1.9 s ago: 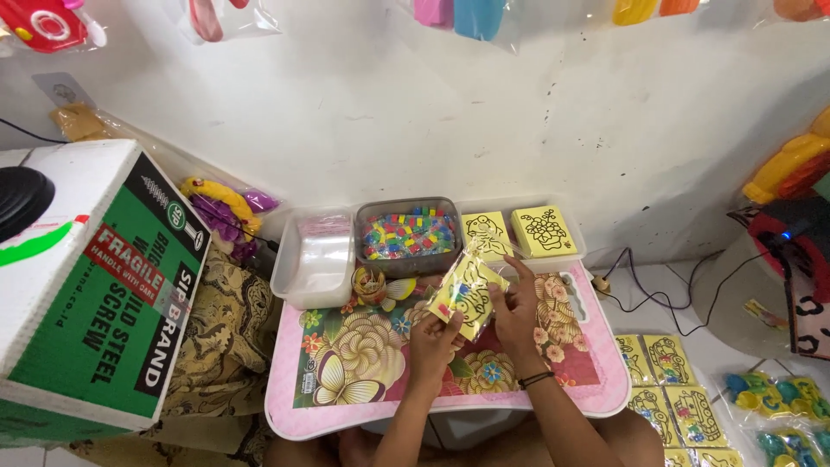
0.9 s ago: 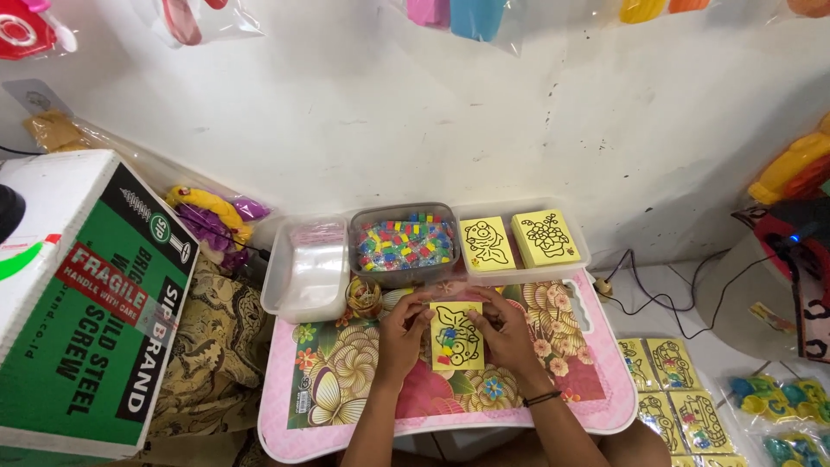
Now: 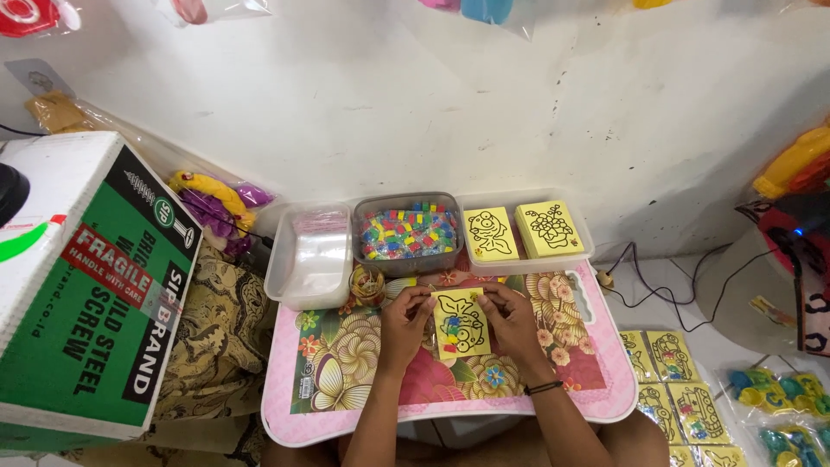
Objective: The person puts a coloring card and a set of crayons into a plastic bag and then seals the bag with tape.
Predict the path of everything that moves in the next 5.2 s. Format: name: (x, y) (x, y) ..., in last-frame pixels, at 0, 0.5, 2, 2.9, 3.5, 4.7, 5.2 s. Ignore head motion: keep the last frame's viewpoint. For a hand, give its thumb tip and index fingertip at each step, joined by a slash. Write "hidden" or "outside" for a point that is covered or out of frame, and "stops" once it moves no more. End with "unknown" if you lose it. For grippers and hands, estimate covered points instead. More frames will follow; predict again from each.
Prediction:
clear plastic bag with yellow coloring card and crayons: (460, 324) (459, 325) (461, 327) (466, 326) (461, 324) (477, 318) (478, 316)
left hand: (433, 297)/(434, 291) (434, 299)/(434, 293) (437, 300)/(434, 300) (432, 304)/(439, 303) (428, 298)/(436, 302) (443, 320)/(445, 321) (448, 330)/(448, 327)
right hand: (482, 297)/(474, 287) (476, 299)/(472, 287) (481, 298)/(476, 295) (486, 294)/(482, 294) (481, 297)/(481, 298) (495, 284)/(491, 292) (496, 283)/(492, 290)

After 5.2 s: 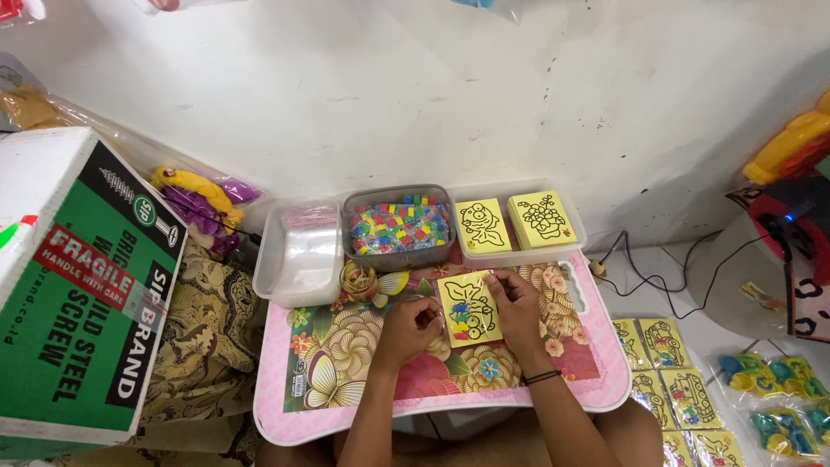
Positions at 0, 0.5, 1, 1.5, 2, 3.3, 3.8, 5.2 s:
left hand: (440, 324)/(440, 320) (442, 322)/(437, 321) (450, 335)/(444, 333) (449, 333)/(447, 333) (449, 327)/(444, 336) (448, 338)/(446, 339) (451, 341)/(451, 336) (438, 316)/(439, 318)
right hand: (487, 275)/(483, 282) (488, 276)/(483, 285) (491, 273)/(485, 282) (493, 273)/(485, 281) (493, 274)/(485, 280) (508, 269)/(500, 279) (510, 270)/(501, 277) (486, 277)/(481, 288)

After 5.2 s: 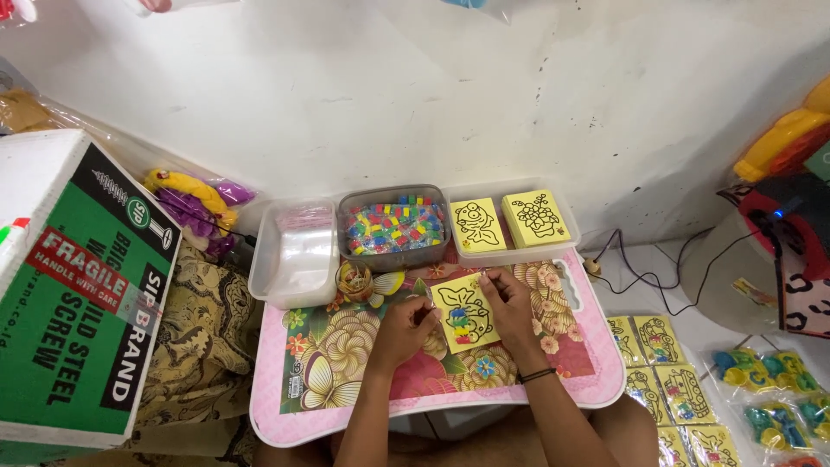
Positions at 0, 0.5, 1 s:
right hand: (482, 276)/(478, 287) (493, 278)/(489, 290) (473, 284)/(475, 260)

